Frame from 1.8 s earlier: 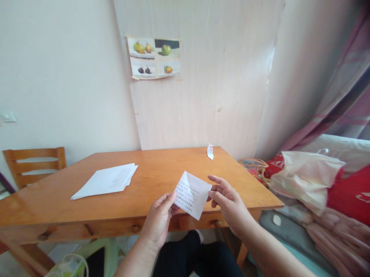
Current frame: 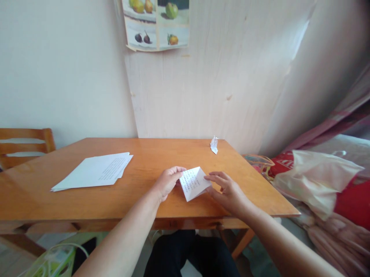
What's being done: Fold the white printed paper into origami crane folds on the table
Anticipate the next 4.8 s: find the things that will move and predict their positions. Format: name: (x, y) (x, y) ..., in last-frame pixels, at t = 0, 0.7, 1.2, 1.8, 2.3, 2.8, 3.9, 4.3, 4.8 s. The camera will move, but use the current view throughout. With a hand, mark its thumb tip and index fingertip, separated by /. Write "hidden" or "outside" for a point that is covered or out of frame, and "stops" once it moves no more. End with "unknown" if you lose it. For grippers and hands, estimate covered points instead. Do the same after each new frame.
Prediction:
folded white printed paper: (194, 183) (195, 186) (202, 181) (197, 197) (194, 194) (191, 192) stops
left hand: (186, 174)/(188, 173) (184, 171)/(188, 169) (186, 170)/(187, 170) (184, 192)/(189, 193) (189, 208)/(190, 193) (188, 209)/(189, 188) (188, 206)/(191, 198) (187, 205)/(191, 198) (191, 207)/(195, 203)
right hand: (209, 188)/(204, 179) (204, 180)/(201, 179) (215, 180)/(215, 180) (220, 203)/(212, 204) (209, 196)/(204, 188) (197, 200)/(197, 199) (204, 223)/(196, 204) (198, 224)/(190, 214) (208, 199)/(201, 192)

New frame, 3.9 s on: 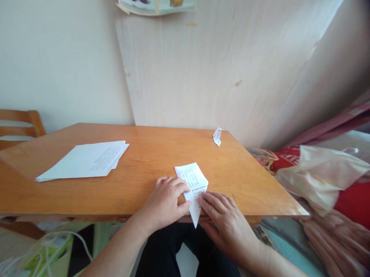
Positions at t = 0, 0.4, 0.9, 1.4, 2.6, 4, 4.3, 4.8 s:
folded white printed paper: (193, 187) (194, 185) (195, 187) (200, 186) (199, 194) (193, 189) stops
left hand: (188, 202)/(191, 194) (187, 202)/(191, 194) (191, 204)/(196, 199) (180, 195)/(190, 191) (189, 199)/(189, 194) (187, 200)/(188, 195) (187, 201)/(188, 195) (184, 196)/(189, 195)
right hand: (204, 221)/(197, 200) (199, 224)/(191, 212) (210, 195)/(203, 188) (201, 216)/(202, 209) (219, 222)/(210, 205) (204, 181)/(206, 187) (201, 182)/(205, 186) (200, 182)/(203, 185)

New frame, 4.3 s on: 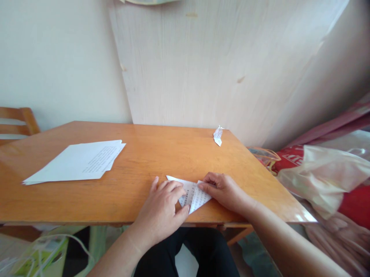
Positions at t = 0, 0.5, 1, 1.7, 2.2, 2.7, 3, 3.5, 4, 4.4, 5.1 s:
folded white printed paper: (192, 194) (191, 195) (190, 194) (201, 201) (199, 200) (211, 185) (193, 202) (194, 202) (190, 214) (190, 207) (196, 206)
left hand: (186, 206)/(187, 200) (183, 202)/(188, 200) (191, 210)/(188, 197) (190, 208)/(188, 198) (194, 230)/(191, 199) (198, 185)/(201, 183) (199, 184)/(204, 183) (195, 187)/(200, 185) (191, 181)/(192, 194) (190, 181)/(187, 191) (189, 181)/(189, 190)
right hand: (201, 185)/(205, 189) (200, 186)/(204, 189) (200, 185)/(204, 188) (214, 196)/(210, 193) (222, 223)/(213, 209) (227, 188)/(222, 181) (226, 197)/(212, 183) (222, 197)/(211, 193) (220, 212)/(203, 198) (229, 199)/(219, 180) (216, 193)/(209, 187)

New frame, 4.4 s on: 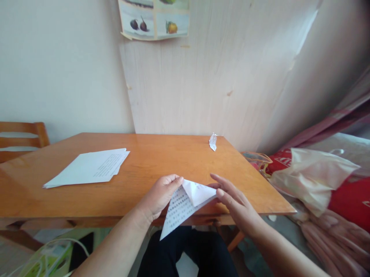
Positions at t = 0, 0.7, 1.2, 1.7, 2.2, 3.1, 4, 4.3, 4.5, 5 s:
folded white printed paper: (187, 201) (192, 200) (193, 200) (198, 210) (203, 230) (185, 237) (192, 220) (195, 225) (200, 231) (199, 232)
left hand: (186, 179)/(185, 188) (185, 179)/(186, 187) (187, 182)/(187, 186) (185, 192)/(183, 192) (184, 208)/(181, 201) (180, 214)/(183, 213) (172, 207)/(172, 199) (180, 215)/(181, 202) (189, 228)/(183, 198) (187, 233)/(180, 198)
right hand: (218, 192)/(211, 178) (208, 188)/(203, 184) (205, 190)/(200, 187) (206, 199)/(204, 212) (210, 218)/(212, 229) (204, 235)/(198, 246) (210, 219)/(204, 215) (217, 215)/(211, 206) (218, 212)/(218, 217) (221, 213)/(221, 221)

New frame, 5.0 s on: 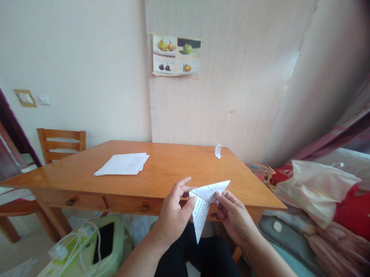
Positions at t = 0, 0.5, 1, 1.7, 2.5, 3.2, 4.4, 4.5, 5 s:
folded white printed paper: (203, 202) (203, 201) (203, 203) (202, 207) (202, 193) (203, 185) (207, 183) (207, 182) (203, 174)
left hand: (196, 198)/(191, 179) (194, 199)/(190, 181) (197, 199)/(193, 207) (198, 200)/(192, 207) (182, 186)/(181, 182) (189, 187)/(189, 185) (192, 181)/(191, 178) (192, 179)/(192, 177) (186, 161)/(194, 171)
right hand: (219, 193)/(219, 200) (220, 193)/(220, 199) (221, 193)/(221, 199) (220, 194)/(222, 201) (223, 189)/(224, 193) (225, 188)/(223, 190) (224, 184)/(221, 176) (223, 182)/(220, 177) (219, 180)/(217, 182)

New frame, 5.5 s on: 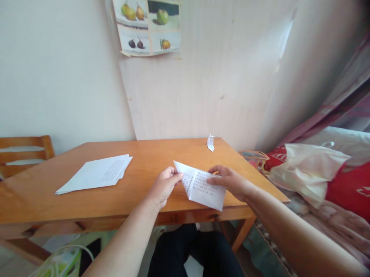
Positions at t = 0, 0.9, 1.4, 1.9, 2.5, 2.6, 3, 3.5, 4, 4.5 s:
folded white printed paper: (202, 188) (201, 195) (191, 192) (190, 192) (199, 196) (201, 196) (202, 195) (202, 195) (201, 195) (202, 198)
left hand: (184, 174)/(182, 174) (188, 190)/(188, 188) (186, 190)/(187, 186) (185, 192)/(186, 183) (188, 196)/(185, 183) (188, 196)/(185, 183) (188, 195)/(185, 183) (188, 195)/(185, 183) (188, 194)/(186, 184) (189, 198)/(188, 186)
right hand: (208, 180)/(208, 175) (208, 183)/(206, 180) (194, 192)/(192, 192) (195, 194)/(189, 188) (207, 188)/(203, 182) (213, 186)/(209, 180) (218, 185)/(212, 180) (216, 192)/(208, 183) (215, 204)/(207, 188) (216, 212)/(208, 194)

